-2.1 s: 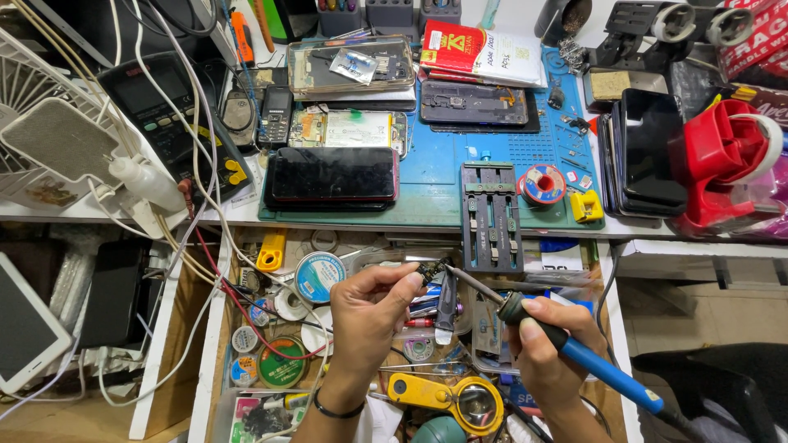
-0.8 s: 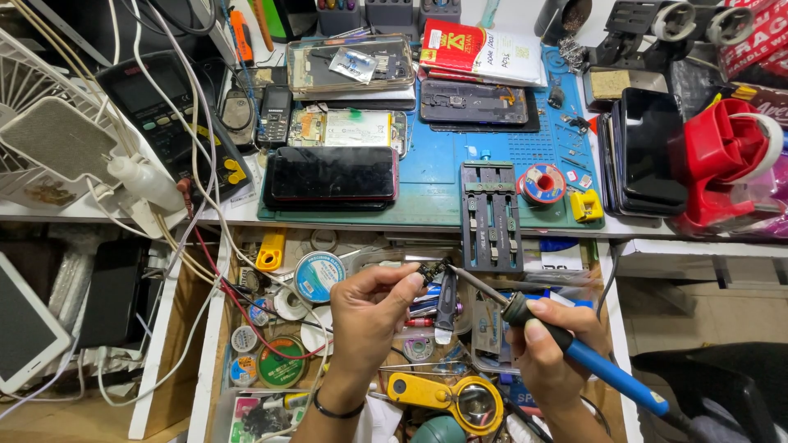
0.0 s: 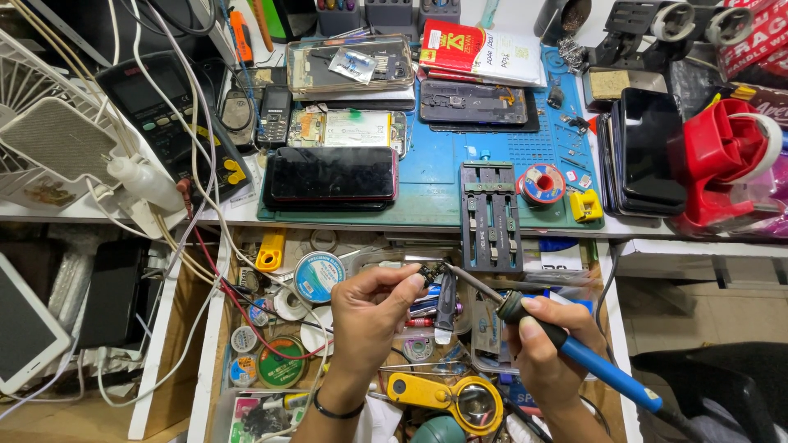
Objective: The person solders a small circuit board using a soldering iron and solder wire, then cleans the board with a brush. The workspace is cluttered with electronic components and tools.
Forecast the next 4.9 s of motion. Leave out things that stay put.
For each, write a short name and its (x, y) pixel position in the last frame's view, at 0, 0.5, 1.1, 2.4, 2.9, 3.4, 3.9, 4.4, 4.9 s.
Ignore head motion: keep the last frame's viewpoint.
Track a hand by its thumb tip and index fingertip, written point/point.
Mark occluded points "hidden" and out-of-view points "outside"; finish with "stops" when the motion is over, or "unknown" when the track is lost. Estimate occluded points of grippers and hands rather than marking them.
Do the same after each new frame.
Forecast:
blue-handled soldering iron: (563, 342) (570, 346) (562, 343) (565, 346) (574, 348) (600, 340) (600, 342) (628, 350) (634, 356)
small dark circuit board: (432, 271) (432, 271) (431, 272) (432, 272) (435, 270) (459, 314) stops
left hand: (420, 279)/(422, 270) (419, 279)/(421, 269) (420, 279)/(422, 269) (420, 279)/(422, 271) (420, 280)/(423, 271) (444, 307)/(454, 301) stops
right hand: (530, 321)/(529, 309) (535, 322)/(536, 310) (528, 321)/(528, 309) (530, 325)/(531, 313) (540, 323)/(542, 311) (575, 316)/(582, 307) (573, 317)/(583, 308) (604, 332)/(596, 329) (606, 344)/(599, 337)

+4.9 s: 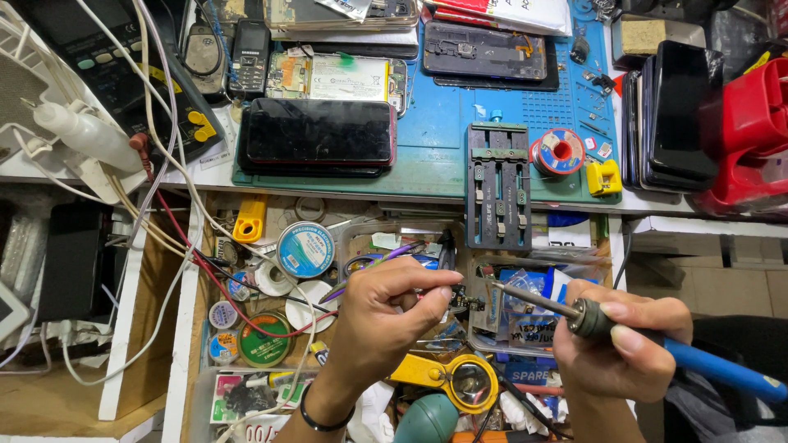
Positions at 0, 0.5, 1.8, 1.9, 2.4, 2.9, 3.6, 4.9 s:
blue-handled soldering iron: (658, 346) (650, 357) (645, 358) stops
right hand: (628, 331)/(618, 322) (616, 353)/(610, 335) (608, 353)/(598, 333) stops

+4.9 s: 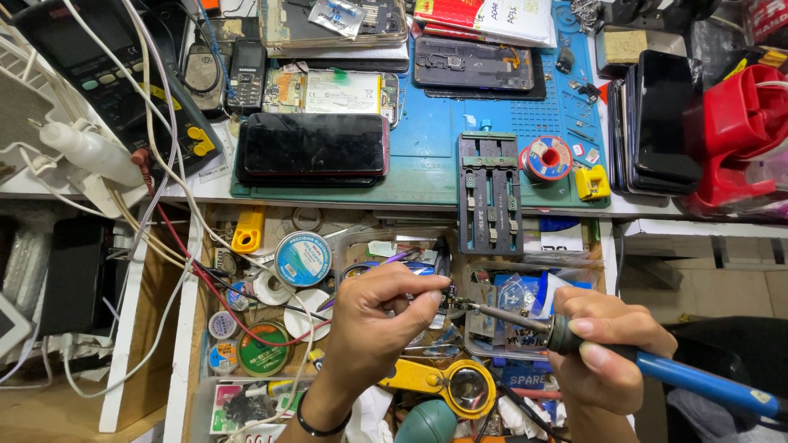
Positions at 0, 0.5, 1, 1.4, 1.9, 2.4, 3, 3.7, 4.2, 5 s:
right hand: (595, 349)/(585, 332) (593, 347)/(587, 331) (598, 348)/(590, 331) (594, 350)/(585, 331) (594, 349)/(586, 332) (596, 351)/(588, 334) (598, 351)/(589, 334) (596, 350)/(590, 336) (586, 353)/(577, 335) (579, 350)/(570, 335)

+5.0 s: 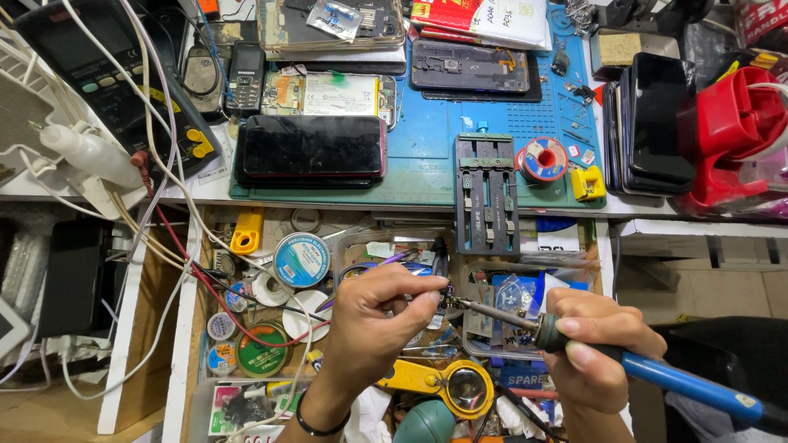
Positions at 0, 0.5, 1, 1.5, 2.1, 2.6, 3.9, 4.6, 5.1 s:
blue-handled soldering iron: (618, 357) (620, 358) (663, 346) outside outside stops
small dark circuit board: (449, 300) (450, 299) (447, 285) (404, 247) (408, 234) (417, 235) (426, 263) (434, 263) (427, 273)
white plastic squeeze bottle: (94, 154) (94, 154) (94, 154) (94, 154) (94, 154) (94, 154) (94, 154) outside (346, 320)
left hand: (435, 294)/(447, 286) (435, 293)/(446, 283) (428, 281)/(440, 267) (387, 251)/(392, 237) (392, 245)/(395, 230) (402, 245)/(403, 233) (151, 179)/(115, 161) outside (369, 347)/(359, 307)
right hand: (575, 347)/(566, 332) (578, 347)/(569, 332) (635, 320)/(621, 306) outside outside (695, 66)/(783, 12) (438, 270)/(430, 288) (446, 275)/(443, 297) (437, 277)/(424, 304)

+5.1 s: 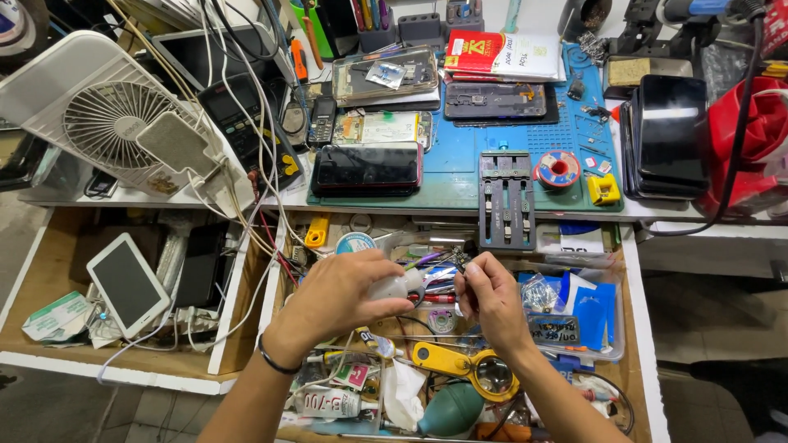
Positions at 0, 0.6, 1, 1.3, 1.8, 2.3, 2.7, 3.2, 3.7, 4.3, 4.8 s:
small dark circuit board: (461, 258) (458, 261) (458, 260) (457, 264) (457, 264) (459, 263) (472, 249) (510, 250) (488, 241) (479, 250) (481, 252)
white plastic squeeze bottle: (392, 287) (393, 283) (392, 281) (387, 280) (388, 279) (383, 275) (218, 190) (222, 175) (225, 184) stops
purple and green toothbrush: (419, 261) (419, 261) (419, 261) (419, 261) (419, 261) (419, 261) (419, 261) (419, 261) (419, 261) (403, 266) (385, 239)
left hand: (409, 309)/(404, 281) (410, 304)/(401, 278) (412, 304)/(401, 276) (408, 303)/(396, 278) (406, 302)/(396, 275) (402, 295)/(394, 272) (222, 186)/(207, 177) (229, 173)/(215, 160) (214, 184)/(178, 167) (401, 277)/(388, 276) (374, 260)/(380, 237)
right hand: (469, 262)/(459, 286) (467, 264)/(455, 285) (466, 265)/(455, 285) (465, 265)/(454, 287) (463, 265)/(454, 289) (464, 264)/(454, 287) (484, 259)/(480, 277) (519, 255)/(523, 275) (494, 252)/(491, 270) (488, 256)/(476, 273) (493, 255)/(483, 276)

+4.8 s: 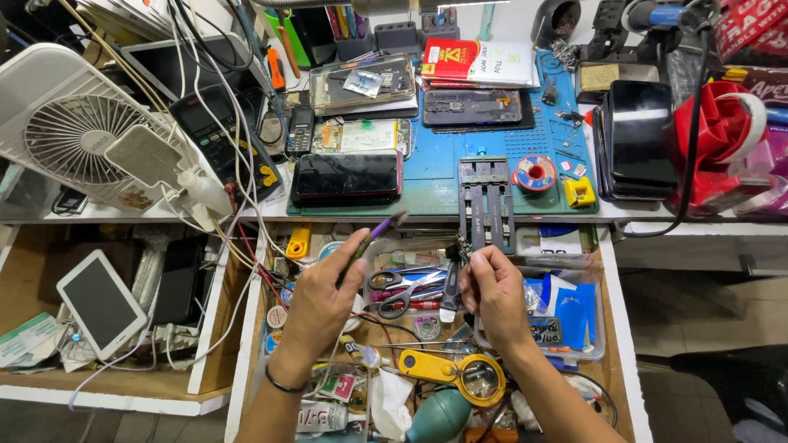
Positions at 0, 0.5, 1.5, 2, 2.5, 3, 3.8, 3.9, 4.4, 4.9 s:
small dark circuit board: (464, 250) (462, 259) (465, 263) (461, 259) (465, 259) (451, 270) (450, 294) stops
purple and green toothbrush: (369, 240) (423, 269) (430, 275) (415, 262) (422, 264) (398, 240) (418, 267) stops
left hand: (359, 261)/(366, 239) (405, 286)/(422, 261) (418, 296)/(428, 268) (408, 287)/(412, 257) (409, 283)/(418, 257) (413, 266)/(421, 257) (433, 288)/(437, 285) stops
right hand: (476, 253)/(467, 273) (467, 263)/(462, 282) (469, 264)/(461, 282) (468, 264)/(465, 283) (471, 265)/(470, 284) (464, 281)/(462, 302) (465, 295)/(459, 318) (459, 298)/(455, 322) stops

